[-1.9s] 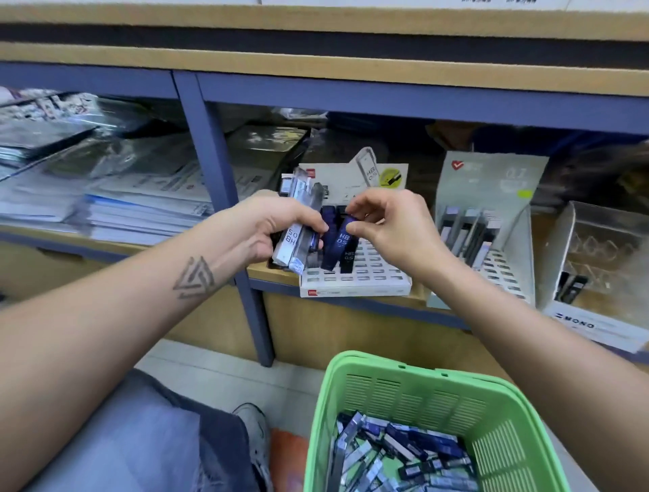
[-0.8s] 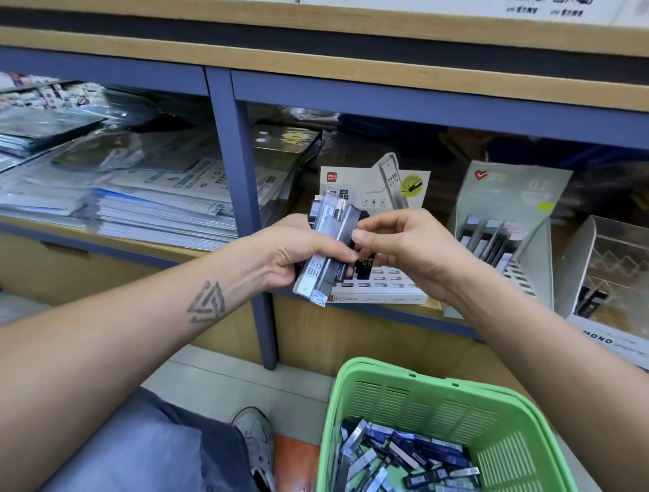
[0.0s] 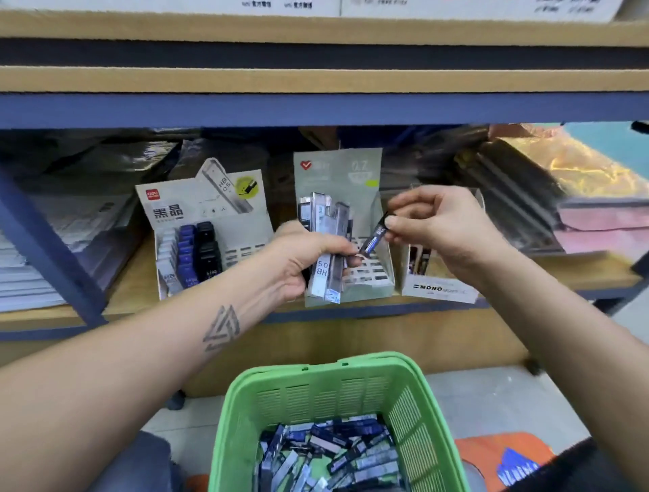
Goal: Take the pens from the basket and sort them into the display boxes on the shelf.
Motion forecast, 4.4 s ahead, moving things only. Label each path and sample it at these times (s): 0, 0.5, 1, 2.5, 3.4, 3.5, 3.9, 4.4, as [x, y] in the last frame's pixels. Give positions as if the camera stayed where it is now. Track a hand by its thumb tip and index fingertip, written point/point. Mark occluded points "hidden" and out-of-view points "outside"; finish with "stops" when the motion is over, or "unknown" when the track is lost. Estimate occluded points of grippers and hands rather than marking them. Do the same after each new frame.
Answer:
bunch of pencil lead cases: [327, 246] [378, 254] [370, 260] [322, 243] [274, 234] [274, 233] [273, 238] [278, 240]
small black MONO lead case: [376, 235] [435, 254] [420, 261] hidden [419, 263] [419, 263] hidden hidden
lavender-capped lead case: hidden hidden hidden [366, 223] [322, 225] [321, 225] [315, 231] [317, 231]
left hand: [355, 259]/[348, 246] [405, 262]/[392, 252] [397, 269]/[386, 256] [352, 233]/[349, 231] [297, 241]/[295, 239] [297, 240]/[295, 238] [296, 243]/[295, 242] [300, 246]/[299, 245]
right hand: [389, 224]/[391, 213] [439, 245]/[438, 236] [425, 261]/[418, 248] [371, 230]/[359, 208] [328, 204]/[323, 194] [326, 201]/[322, 193] [321, 205]/[313, 203] [329, 204]/[319, 205]

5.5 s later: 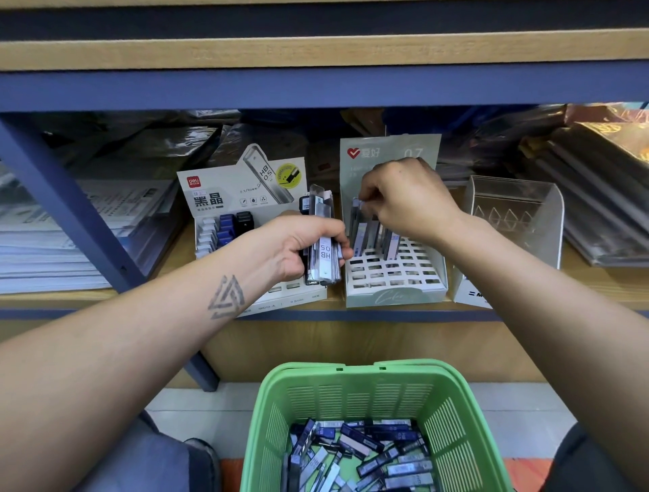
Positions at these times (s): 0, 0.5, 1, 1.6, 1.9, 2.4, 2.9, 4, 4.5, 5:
bunch of pencil lead cases: [321, 237] [323, 236] [322, 236] [344, 250] [343, 250] [333, 244] [355, 236] [423, 245] [428, 252] [429, 262]
small light blue MONO lead case: hidden hidden hidden [366, 253] [365, 252] [379, 231] [403, 245] [477, 257] [534, 249] [507, 271]
left hand: [346, 246]/[345, 244] [347, 244]/[348, 244] [346, 244]/[346, 244] [370, 263]/[377, 257] [368, 263]/[376, 257] [360, 251]/[367, 250] [385, 254]/[380, 240] [450, 264]/[441, 258] [461, 271]/[445, 263] [459, 283]/[445, 274]
right hand: [365, 203]/[365, 201] [370, 192]/[358, 193] [369, 200]/[356, 198] [367, 225]/[363, 206] [369, 235]/[365, 218] [397, 236]/[389, 219] [411, 257]/[403, 240] [491, 258]/[489, 254] [531, 249]/[540, 235] [510, 271]/[509, 259]

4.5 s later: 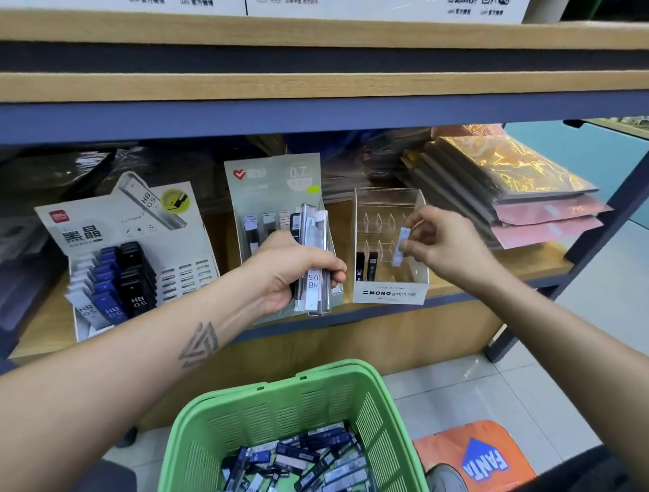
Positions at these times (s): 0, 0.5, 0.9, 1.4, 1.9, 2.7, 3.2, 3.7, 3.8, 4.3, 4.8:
bunch of pencil lead cases: [313, 261] [316, 269] [317, 272] [310, 277] [283, 286] [245, 286] [230, 289] stops
small light blue MONO lead case: [401, 246] [389, 268] [383, 272] stops
pink-capped lead case: hidden hidden hidden hidden [295, 283] [272, 287] [298, 247] [295, 242] [294, 244] [284, 255] [284, 255]
left hand: [340, 274]/[331, 268] [341, 285]/[332, 278] [341, 290]/[332, 284] [338, 288]/[339, 278] [309, 296]/[311, 288] [276, 293]/[286, 286] [271, 285]/[263, 287] [259, 278]/[257, 282] stops
right hand: [402, 246]/[405, 234] [393, 267]/[391, 257] [399, 263]/[400, 253] [330, 245]/[323, 249] [303, 258]/[295, 240] [294, 257]/[282, 241] [312, 217]/[310, 213] [310, 216]/[305, 213] [309, 218]/[304, 214] [288, 234]/[287, 231] [291, 232]/[284, 234]

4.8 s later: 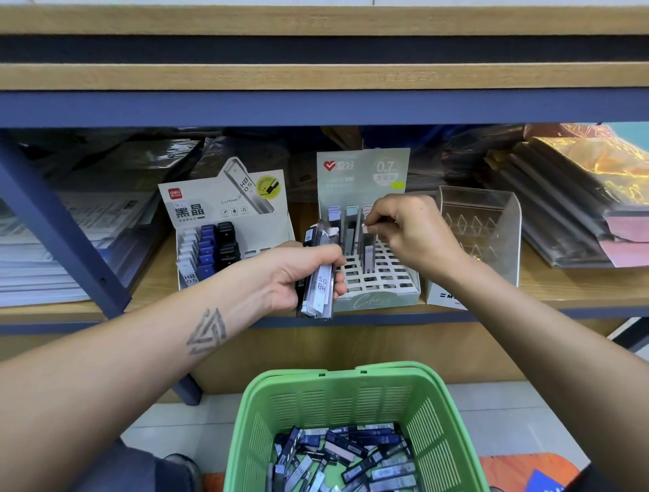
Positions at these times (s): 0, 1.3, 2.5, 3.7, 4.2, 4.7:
pink-capped lead case: hidden [354, 259] [386, 243] [375, 257] stops
left hand: [347, 267]/[345, 272] [358, 263]/[359, 269] [346, 264]/[348, 271] [343, 262]/[346, 269] [343, 261]/[346, 268] [349, 261]/[354, 263]
right hand: [375, 226]/[370, 228] [385, 228]/[377, 220] [400, 210]/[401, 206] [381, 233]/[377, 231] [382, 233]/[377, 233] [391, 224]/[371, 218]

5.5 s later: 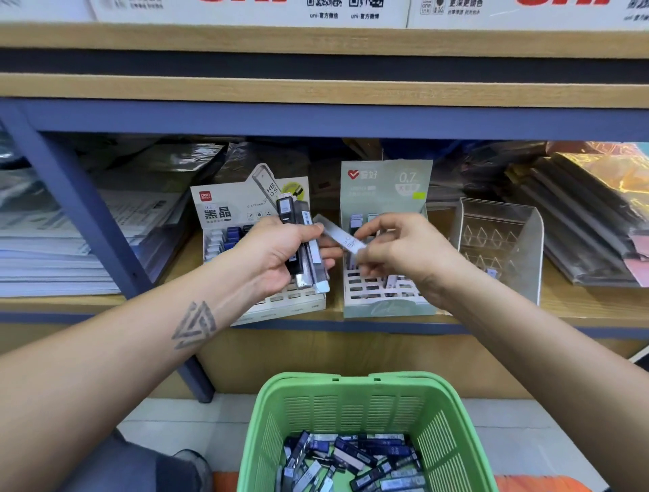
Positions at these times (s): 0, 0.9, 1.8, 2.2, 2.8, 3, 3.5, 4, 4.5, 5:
bunch of pencil lead cases: [303, 243] [158, 240] [143, 261] [150, 255] [138, 253] [152, 249] [258, 242] [316, 239] stops
clear HB lead case: [341, 236] [224, 270] [210, 276] [209, 281] [206, 289] [206, 289] [206, 289] hidden hidden hidden
mint-capped lead case: hidden [164, 245] [145, 263] [149, 253] [174, 220] [192, 238] [331, 237] [378, 228] [370, 235] [362, 227]
left hand: [319, 233]/[322, 236] [170, 234]/[182, 239] [160, 257]/[173, 257] [168, 247]/[185, 249] [160, 246]/[165, 249] [174, 242]/[181, 245] [283, 233]/[279, 235] [342, 230]/[337, 233] [337, 234]/[334, 236] [335, 233]/[333, 236]
right hand: [364, 254]/[358, 237] [219, 245]/[214, 239] [200, 252]/[192, 243] [172, 284]/[189, 257] [228, 227]/[219, 209] [236, 217]/[232, 212] [352, 201]/[351, 197] [388, 200]/[386, 193] [374, 212]/[374, 207] [370, 199]/[374, 194]

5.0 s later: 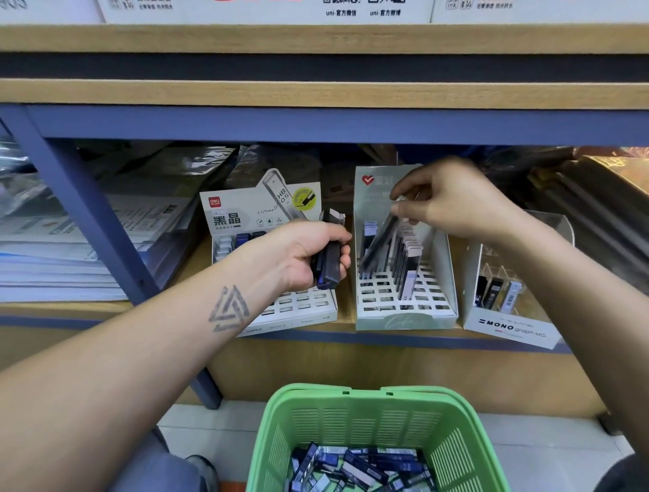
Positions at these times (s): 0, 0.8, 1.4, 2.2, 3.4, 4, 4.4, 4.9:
bunch of pencil lead cases: [328, 252] [330, 251] [329, 253] [330, 258] [334, 263] [346, 255] [356, 265] [366, 264]
mint-capped lead case: [380, 238] [385, 248] [383, 253] [384, 257] [386, 257] [386, 257] [386, 257] hidden
pink-capped lead case: hidden hidden hidden hidden [333, 274] [371, 244] [436, 267] [422, 273]
left hand: [351, 243]/[349, 247] [351, 244]/[348, 247] [350, 246]/[347, 249] [353, 249]/[351, 254] [372, 254]/[362, 260] [383, 235]/[385, 246] [384, 252]/[380, 257] [390, 251]/[389, 257]
right hand: [389, 208]/[393, 203] [387, 224]/[382, 220] [381, 229]/[382, 229] [396, 226]/[385, 227] [360, 217]/[356, 205] [414, 213]/[401, 203] [446, 225]/[443, 219] [430, 241]/[430, 233]

